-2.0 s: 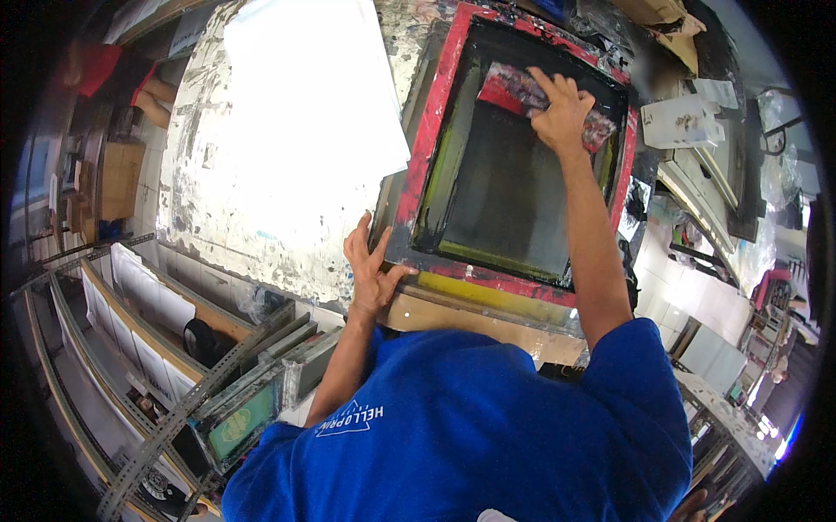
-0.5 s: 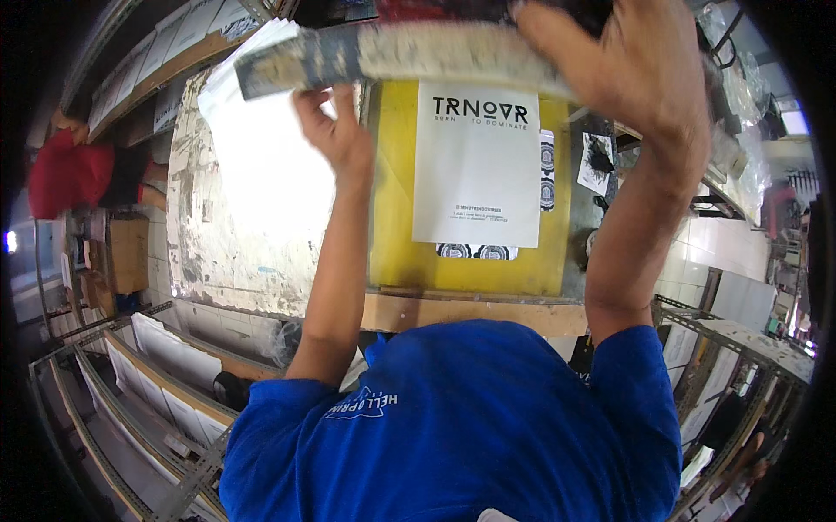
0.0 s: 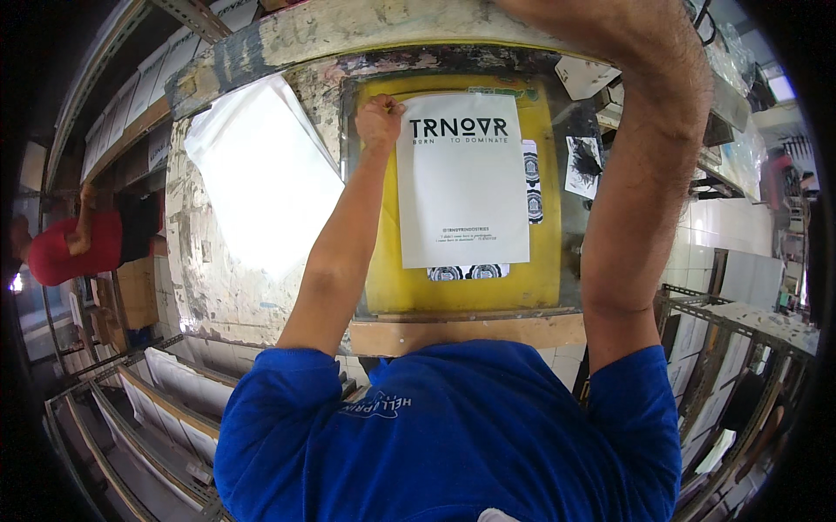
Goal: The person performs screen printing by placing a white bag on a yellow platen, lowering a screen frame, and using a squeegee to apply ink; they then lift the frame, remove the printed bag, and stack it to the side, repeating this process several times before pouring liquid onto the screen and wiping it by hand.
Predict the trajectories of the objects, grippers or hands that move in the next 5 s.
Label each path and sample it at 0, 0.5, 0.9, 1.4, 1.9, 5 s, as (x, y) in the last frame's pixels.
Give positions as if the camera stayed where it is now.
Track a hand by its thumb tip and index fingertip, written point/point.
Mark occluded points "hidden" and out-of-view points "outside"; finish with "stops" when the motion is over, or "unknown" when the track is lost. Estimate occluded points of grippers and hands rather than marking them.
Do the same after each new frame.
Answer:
red screen printing frame: (418, 23) (412, 55) (454, 164) (451, 164) (451, 164) hidden
ink-stained red squeegee: (397, 41) (390, 35) (469, 221) (474, 245) (463, 112) hidden
white plastic bag: (464, 179) (442, 200) hidden hidden hidden (262, 231)
left hand: (405, 105)/(395, 101) (338, 137)/(311, 113) (396, 296)/(347, 255) (402, 295)/(366, 265) (405, 302)/(367, 273) (192, 269)/(186, 275)
right hand: outside (496, 38)/outside (476, 230)/(447, 190) (468, 257)/(444, 220) (456, 121)/(436, 84) unknown

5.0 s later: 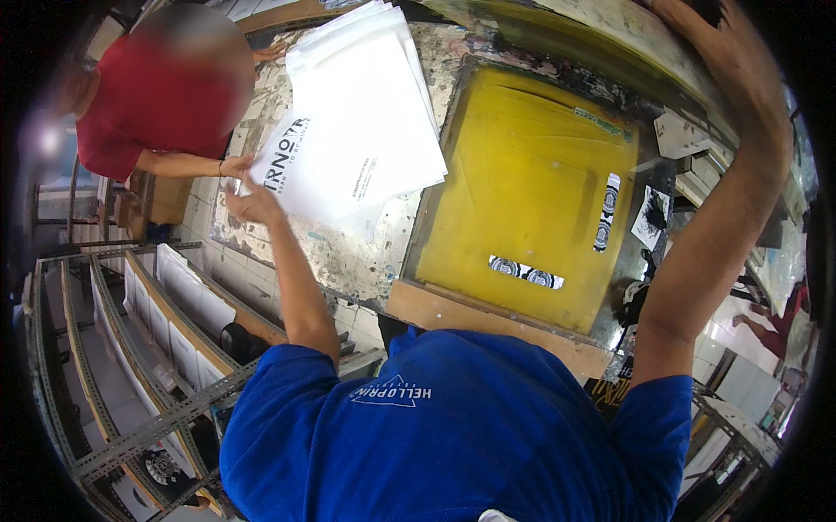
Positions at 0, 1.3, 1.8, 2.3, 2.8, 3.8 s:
red screen printing frame: hidden hidden hidden (663, 117) (543, 180) (540, 176)
ink-stained red squeegee: hidden hidden hidden hidden (540, 254) (568, 87)
white plastic bag: (333, 167) (239, 113) hidden hidden hidden hidden
white plastic bag: hidden (534, 170) (544, 186) (553, 193) stops
left hand: (247, 179)/(237, 183) (542, 231)/(549, 196) (546, 248)/(557, 214) (547, 230)/(530, 159) (457, 275)/(423, 220) (452, 280)/(428, 237)

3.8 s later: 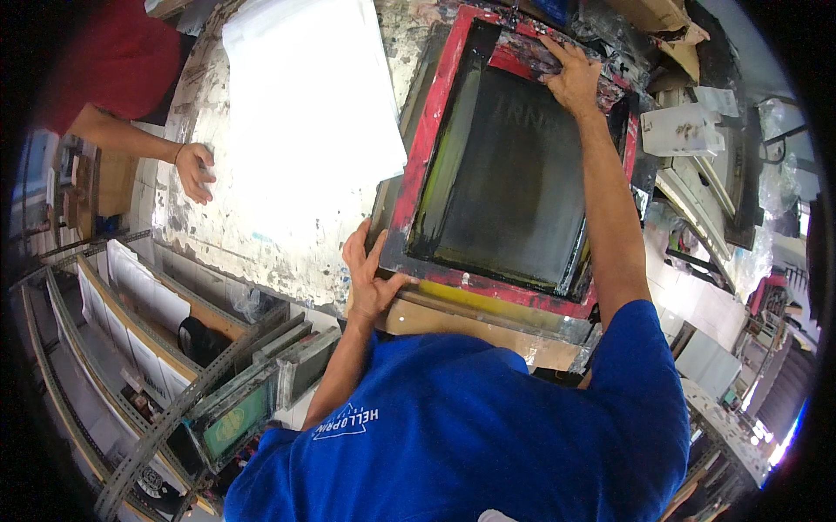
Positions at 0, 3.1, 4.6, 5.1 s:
red screen printing frame: (515, 163) (640, 50) (672, 99) (616, 98)
white plastic bag: hidden hidden (478, 146) (523, 179)
left hand: (414, 276)/(388, 231) (376, 138)/(363, 123) (495, 213)/(509, 185) (521, 247)/(542, 223)

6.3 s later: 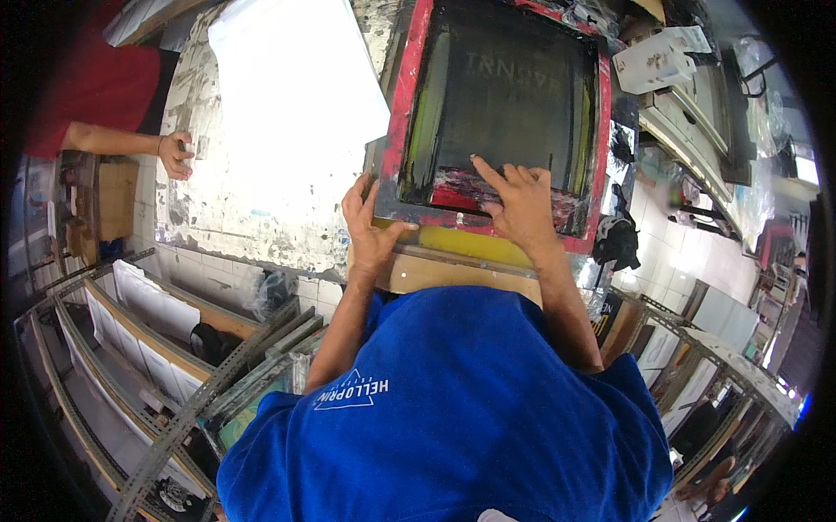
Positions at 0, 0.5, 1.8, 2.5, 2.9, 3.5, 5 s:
red screen printing frame: (500, 117) (500, 111) (522, 84) outside outside outside outside
ink-stained red squeegee: (507, 200) (517, 88) (550, 160) hidden hidden outside hidden
white plastic bag: (515, 150) (515, 150) (515, 150) (500, 128) (494, 106) (271, 134) (166, 80)
left hand: (412, 225)/(380, 181) (411, 234)/(382, 189) (413, 173)/(336, 128) (453, 45)/(444, 35) (404, 31)/(397, 32) (192, 174)/(187, 179) (339, 87)/(334, 90)
right hand: (491, 200)/(479, 160) (505, 94)/(497, 55) (548, 194)/(547, 120) unknown

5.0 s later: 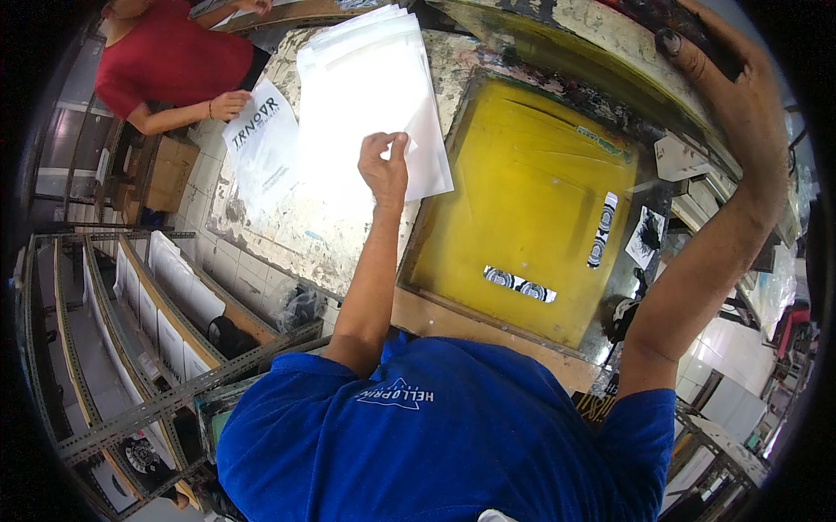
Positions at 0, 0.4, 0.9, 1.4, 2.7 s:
red screen printing frame: (614, 46) (621, 69) (638, 95) (652, 121) (544, 186)
ink-stained red squeegee: (686, 29) hidden hidden hidden (557, 191)
white plastic bag: (381, 117) (452, 166) (541, 190) (542, 201) hidden
left hand: (408, 141)/(403, 142) (469, 218)/(472, 191) (549, 257)/(563, 229) (547, 270)/(563, 243) (445, 284)/(429, 241)

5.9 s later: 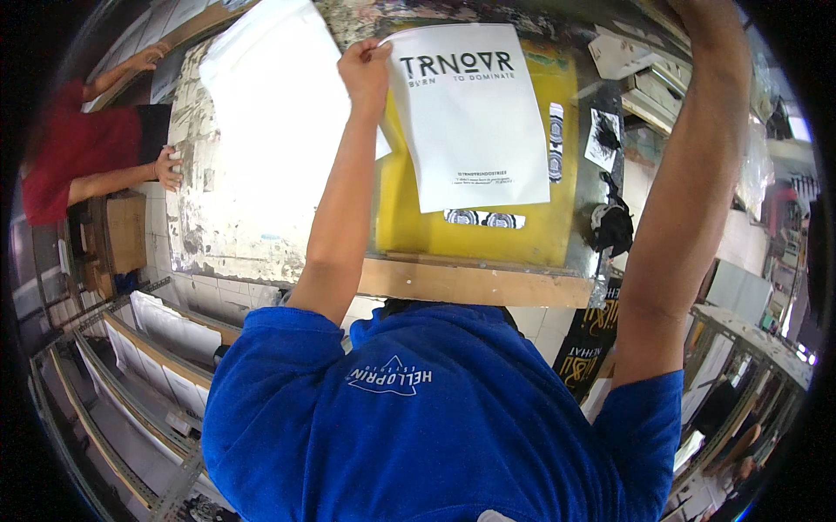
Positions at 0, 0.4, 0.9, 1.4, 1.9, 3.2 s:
red screen printing frame: (601, 13) outside outside outside (574, 11) (486, 93)
ink-stained red squeegee: hidden outside outside outside hidden (510, 146)
white plastic bag: (473, 117) (321, 148) (266, 168) stops
white plastic bag: hidden hidden (293, 95) (374, 126) (478, 121) (476, 214)
left hand: (388, 47)/(381, 46) (225, 148)/(219, 149) (311, 142)/(294, 138) (437, 173)/(429, 150) (503, 179)/(511, 151) (411, 192)/(342, 136)
right hand: outside outside outside outside outside (516, 161)/(509, 111)

